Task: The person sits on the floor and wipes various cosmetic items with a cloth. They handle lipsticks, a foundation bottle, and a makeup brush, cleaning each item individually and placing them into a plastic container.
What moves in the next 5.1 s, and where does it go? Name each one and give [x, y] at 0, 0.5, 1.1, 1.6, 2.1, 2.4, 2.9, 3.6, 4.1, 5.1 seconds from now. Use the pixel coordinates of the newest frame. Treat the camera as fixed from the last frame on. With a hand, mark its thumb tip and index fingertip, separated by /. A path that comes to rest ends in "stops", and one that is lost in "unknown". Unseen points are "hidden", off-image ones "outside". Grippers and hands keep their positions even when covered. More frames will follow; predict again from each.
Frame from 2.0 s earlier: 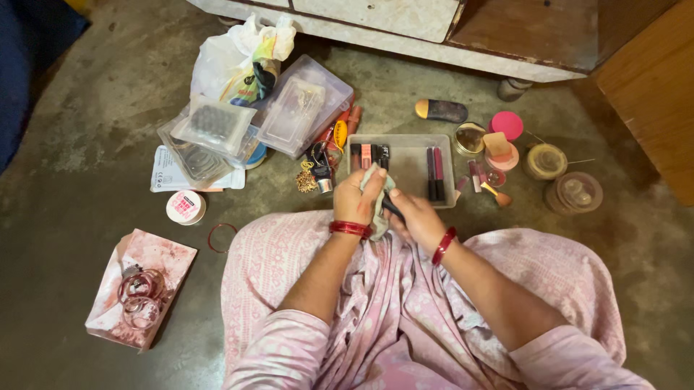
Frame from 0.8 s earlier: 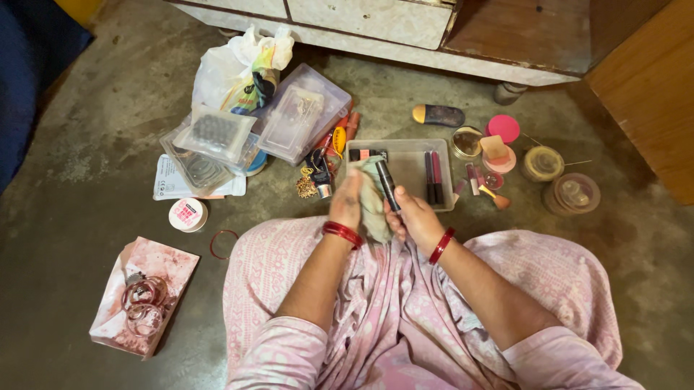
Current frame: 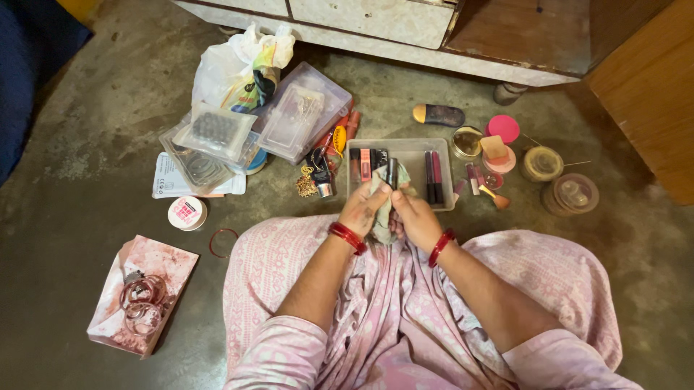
black mascara tube: [393, 177] [406, 191] [408, 186] [389, 190] [391, 186] [392, 186] [390, 183] [378, 177] [391, 183] [392, 182]
black mascara wand cap: hidden hidden hidden hidden hidden hidden [424, 176] [428, 172] [392, 197] [392, 193]
left hand: [387, 185]/[399, 187] [400, 189]/[403, 193] [400, 196]/[396, 179] [370, 176]/[376, 186] [371, 176]/[376, 180] [372, 177]/[376, 181] [369, 175]/[376, 180] [354, 172]/[363, 178] [371, 176]/[375, 179] [372, 174]/[377, 179]
right hand: [396, 193]/[391, 214] [415, 179]/[411, 181] [426, 171]/[428, 180] [406, 196]/[407, 187] [413, 190]/[414, 186] [418, 184]/[415, 184] [430, 178]/[432, 169] [450, 171]/[449, 163] [403, 200]/[400, 189] [404, 197]/[403, 189]

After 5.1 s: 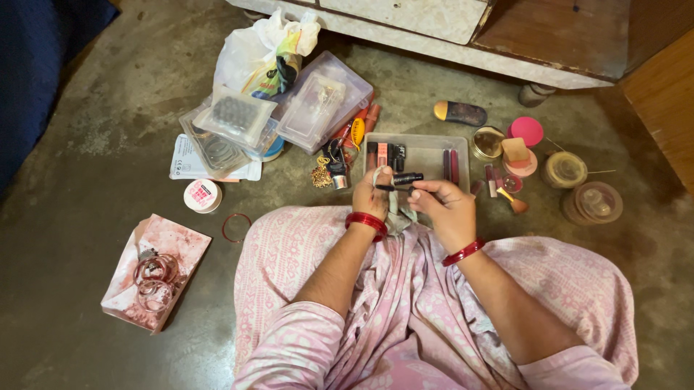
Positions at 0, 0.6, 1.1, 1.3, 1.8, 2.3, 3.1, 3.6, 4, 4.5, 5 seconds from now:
pale green cloth: [396, 213] [393, 209] [396, 216] [396, 214] [394, 213] [394, 211] [395, 211] [379, 206] [352, 187] [356, 184] [360, 184]
black mascara tube: [407, 179] [397, 172] [410, 190] [412, 195] [411, 186] [414, 196] [415, 190] [432, 174] [431, 162] [411, 159] [397, 158]
black mascara wand cap: [407, 190] [440, 168] [441, 185] [436, 194] hidden hidden hidden hidden hidden hidden hidden
small black bottle with white lettering: [400, 158] [400, 158] [400, 158] [400, 158] [400, 158] [400, 158] [400, 158] [400, 158] [400, 158] [406, 151] [429, 153]
left hand: [388, 170]/[392, 175] [375, 166]/[383, 170] [393, 177]/[393, 183] [396, 179]/[397, 187] [389, 175]/[392, 181] [397, 181]/[396, 183] [395, 178]/[393, 180] [379, 179]/[374, 174] [341, 154]/[338, 153] [348, 151]/[346, 150] [354, 152]/[349, 153]
right hand: [419, 194]/[418, 187] [454, 173]/[453, 165] [449, 189]/[446, 180] [430, 199]/[430, 190] [433, 191]/[430, 183] [429, 187]/[432, 211] [427, 194]/[428, 193] [445, 179]/[448, 173] [436, 165]/[443, 160] [408, 165]/[416, 161] [398, 181]/[400, 168]

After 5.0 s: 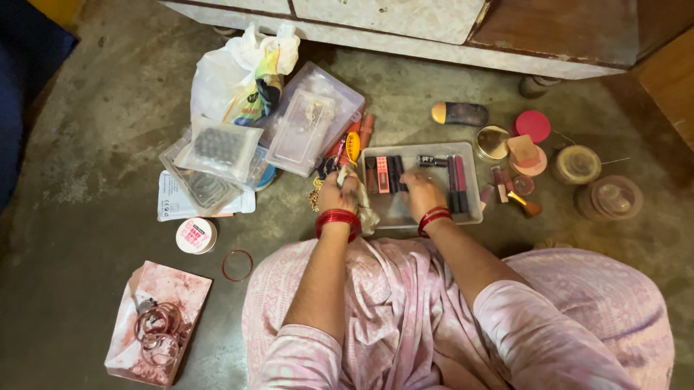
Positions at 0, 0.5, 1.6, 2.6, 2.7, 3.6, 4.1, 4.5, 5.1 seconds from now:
pale green cloth: [363, 206] [364, 205] [425, 203] [370, 224] [378, 204] [416, 217] [420, 156] [404, 183] [397, 197]
small black bottle with white lettering: [432, 161] [423, 164] [412, 170] stops
mauve lip gloss with rose-gold cap: [485, 196] [485, 196] [485, 196] [485, 196] [485, 196] [485, 196] [485, 196] [485, 196] [488, 177]
left hand: [352, 173]/[347, 172] [354, 173]/[350, 172] [426, 204]/[410, 170] [386, 202]/[386, 193] [387, 204]/[388, 192] [398, 193]/[408, 182] [379, 178]/[405, 173] [376, 181]/[384, 166] [377, 186]/[382, 165]
right hand: [402, 194]/[403, 180] [434, 171]/[431, 161] [420, 223]/[413, 213] [386, 252]/[381, 237] [396, 232]/[389, 217] [426, 189]/[431, 160] [406, 209]/[412, 165] [400, 230]/[387, 200] [483, 187]/[496, 191]

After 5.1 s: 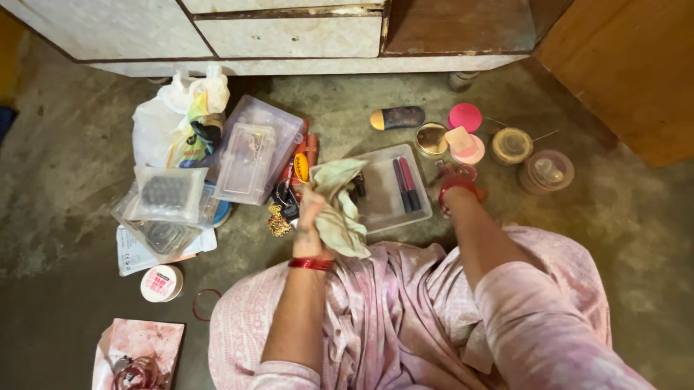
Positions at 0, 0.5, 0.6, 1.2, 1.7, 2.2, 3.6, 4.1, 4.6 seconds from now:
pale green cloth: [338, 206] [340, 217] [341, 226] [358, 224] [364, 241] [355, 242] [347, 216] [363, 234] [372, 239]
mauve lip gloss with rose-gold cap: [426, 170] [420, 151] [415, 164] [391, 193] [369, 220] [358, 216] hidden [365, 225] [353, 207]
left hand: [315, 199]/[321, 178] [327, 219]/[323, 187] [330, 218]/[326, 186] [356, 219]/[360, 210] [349, 213]/[349, 203] [332, 204]/[337, 198] [336, 210]/[332, 206] [352, 211]/[356, 207] [361, 219]/[372, 214]
right hand: [430, 182]/[444, 183] [423, 161]/[422, 151] [423, 178]/[419, 161] [369, 232]/[372, 222] [370, 230]/[370, 217] [370, 228]/[364, 214] [357, 256]/[351, 237] [365, 232]/[366, 219] [373, 225]/[373, 228]

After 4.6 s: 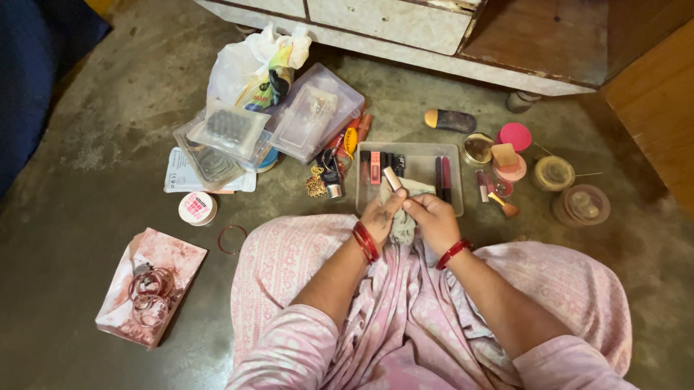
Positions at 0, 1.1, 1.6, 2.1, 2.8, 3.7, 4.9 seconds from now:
pale green cloth: [403, 214] [391, 204] [385, 214] [328, 170] [324, 172] [327, 174] [328, 179]
mauve lip gloss with rose-gold cap: [394, 182] [441, 175] [393, 203] [446, 153] [410, 167] stops
maroon lip gloss with silver cap: [481, 186] [481, 186] [481, 186] [481, 186] [481, 186] [481, 186] [464, 149]
left hand: [399, 192]/[409, 192] [390, 193]/[386, 186] [369, 180]/[372, 189] [319, 154]/[312, 147] [314, 156]/[309, 152] [316, 160]/[313, 153] [322, 163]/[318, 157]
right hand: [406, 203]/[404, 208] [463, 167]/[458, 165] [400, 214]/[407, 206] [453, 173]/[454, 165] [407, 186]/[415, 176] [474, 154]/[473, 152] [459, 153]/[467, 142]

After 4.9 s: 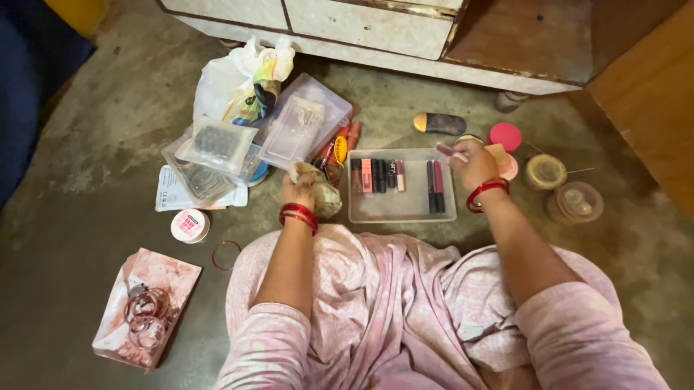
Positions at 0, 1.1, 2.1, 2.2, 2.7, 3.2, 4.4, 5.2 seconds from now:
pale green cloth: [318, 188] [351, 208] [368, 211] [367, 211] [367, 211] [369, 190] [369, 193] [393, 211]
maroon lip gloss with silver cap: [451, 153] [370, 201] [373, 199] [377, 201] [373, 198] hidden [368, 204] hidden
left hand: [311, 173]/[306, 167] [333, 176]/[341, 181] [357, 179]/[361, 183] [356, 179]/[360, 182] [354, 178]/[356, 184] [393, 202]/[389, 184] [356, 184]/[358, 174] [394, 213]/[388, 199]
right hand: [447, 156]/[455, 145] [386, 208]/[379, 187] [385, 202]/[386, 195] [379, 207]/[381, 193] [381, 202]/[378, 199] [388, 202]/[381, 196] [374, 216]/[374, 198] [397, 191]/[395, 189]

